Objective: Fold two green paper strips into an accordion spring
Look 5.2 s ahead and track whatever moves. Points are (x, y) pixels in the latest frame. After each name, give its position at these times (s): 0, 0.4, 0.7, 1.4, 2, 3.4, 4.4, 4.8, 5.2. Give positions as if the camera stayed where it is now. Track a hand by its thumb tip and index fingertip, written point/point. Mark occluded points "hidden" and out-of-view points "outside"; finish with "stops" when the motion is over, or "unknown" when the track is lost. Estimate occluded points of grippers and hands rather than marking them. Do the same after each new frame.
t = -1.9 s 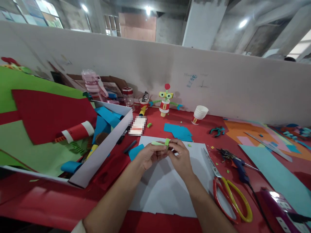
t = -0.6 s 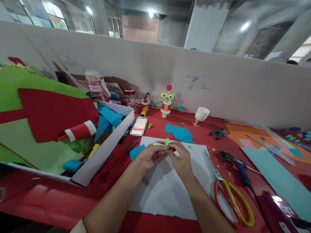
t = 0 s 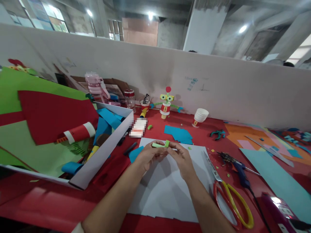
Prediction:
folded green paper strips: (165, 144) (168, 151) (165, 145) (165, 143) (165, 143) (168, 144) (167, 144) (169, 144) (169, 147)
left hand: (169, 149)/(164, 145) (172, 155)/(167, 150) (168, 149)/(163, 146) (168, 147)/(164, 146) (164, 144)/(162, 143) (166, 150)/(164, 142) (166, 148)/(163, 145) (167, 150)/(166, 145) (168, 148)/(164, 145)
right hand: (168, 149)/(166, 148) (179, 141)/(177, 146) (166, 149)/(165, 146) (168, 147)/(166, 143) (172, 146)/(169, 143) (171, 145)/(169, 146) (168, 146)/(167, 147) (170, 146)/(169, 147) (167, 149)/(166, 147)

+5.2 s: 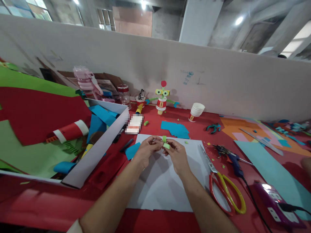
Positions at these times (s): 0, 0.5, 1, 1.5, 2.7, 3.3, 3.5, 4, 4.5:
left hand: (164, 143)/(161, 140) (163, 139)/(158, 137) (164, 141)/(161, 137) (166, 143)/(164, 139) (163, 148)/(165, 141) stops
right hand: (163, 144)/(162, 142) (164, 143)/(162, 142) (165, 141)/(164, 140) (165, 143)/(163, 144) (161, 153)/(158, 150) (162, 150)/(158, 152) (162, 149)/(159, 152) (162, 149)/(160, 151) (158, 155)/(160, 148)

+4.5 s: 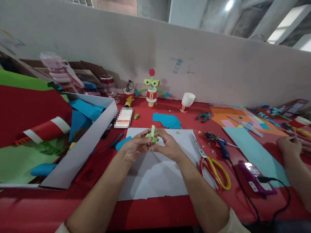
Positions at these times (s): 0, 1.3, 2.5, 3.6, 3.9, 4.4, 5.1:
folded green paper strips: (153, 136) (152, 131) (155, 131) (155, 130) (155, 130) (155, 131) (157, 129)
left hand: (154, 141)/(156, 131) (154, 134)/(150, 131) (156, 134)/(149, 130) (155, 133)/(150, 128) (156, 133)/(151, 128) (157, 134)/(151, 126) (150, 132)/(152, 126)
right hand: (148, 147)/(151, 140) (153, 136)/(150, 132) (162, 128)/(157, 130) (156, 134)/(153, 133) (156, 134)/(155, 133) (156, 135)/(156, 135) (159, 132)/(159, 133)

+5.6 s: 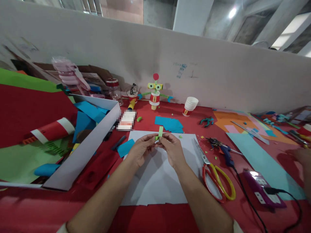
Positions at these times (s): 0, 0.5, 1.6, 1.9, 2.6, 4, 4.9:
folded green paper strips: (160, 134) (157, 135) (155, 134) (153, 135) (155, 139) (155, 135) (154, 133)
right hand: (159, 137)/(159, 138) (157, 139)/(154, 135) (158, 140)/(155, 135) (153, 143)/(153, 133) (156, 143)/(153, 139) (155, 141)/(153, 135) (159, 137)/(156, 133)

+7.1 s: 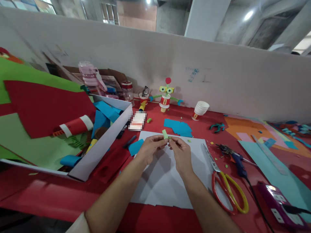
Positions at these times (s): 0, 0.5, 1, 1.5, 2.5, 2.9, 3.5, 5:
folded green paper strips: (166, 136) (166, 136) (163, 134) (167, 137) (169, 139) stops
left hand: (169, 140)/(169, 139) (169, 140)/(168, 139) (164, 135)/(165, 136) (166, 139)/(165, 140) (170, 144)/(168, 140) stops
right hand: (170, 140)/(168, 138) (185, 153)/(181, 150) (199, 167)/(197, 157) (169, 141)/(167, 138) (172, 141)/(171, 140) (171, 143)/(170, 142) (170, 145)/(166, 139) (170, 143)/(170, 144)

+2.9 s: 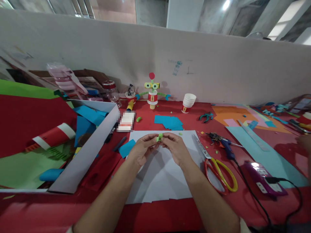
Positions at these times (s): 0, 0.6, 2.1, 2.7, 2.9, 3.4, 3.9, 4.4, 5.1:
left hand: (160, 139)/(157, 136) (160, 138)/(156, 135) (159, 138)/(159, 133) (158, 136)/(157, 134) (156, 136)/(156, 134) (156, 142)/(158, 139) (157, 142)/(157, 143) (157, 145)/(157, 144) (158, 147)/(157, 145)
right hand: (161, 138)/(159, 137) (160, 141)/(156, 135) (159, 139)/(160, 139) (159, 140)/(160, 139) (158, 143)/(157, 137) (158, 144)/(154, 139) (159, 143)/(155, 139) (159, 145)/(154, 141) (160, 144)/(155, 142)

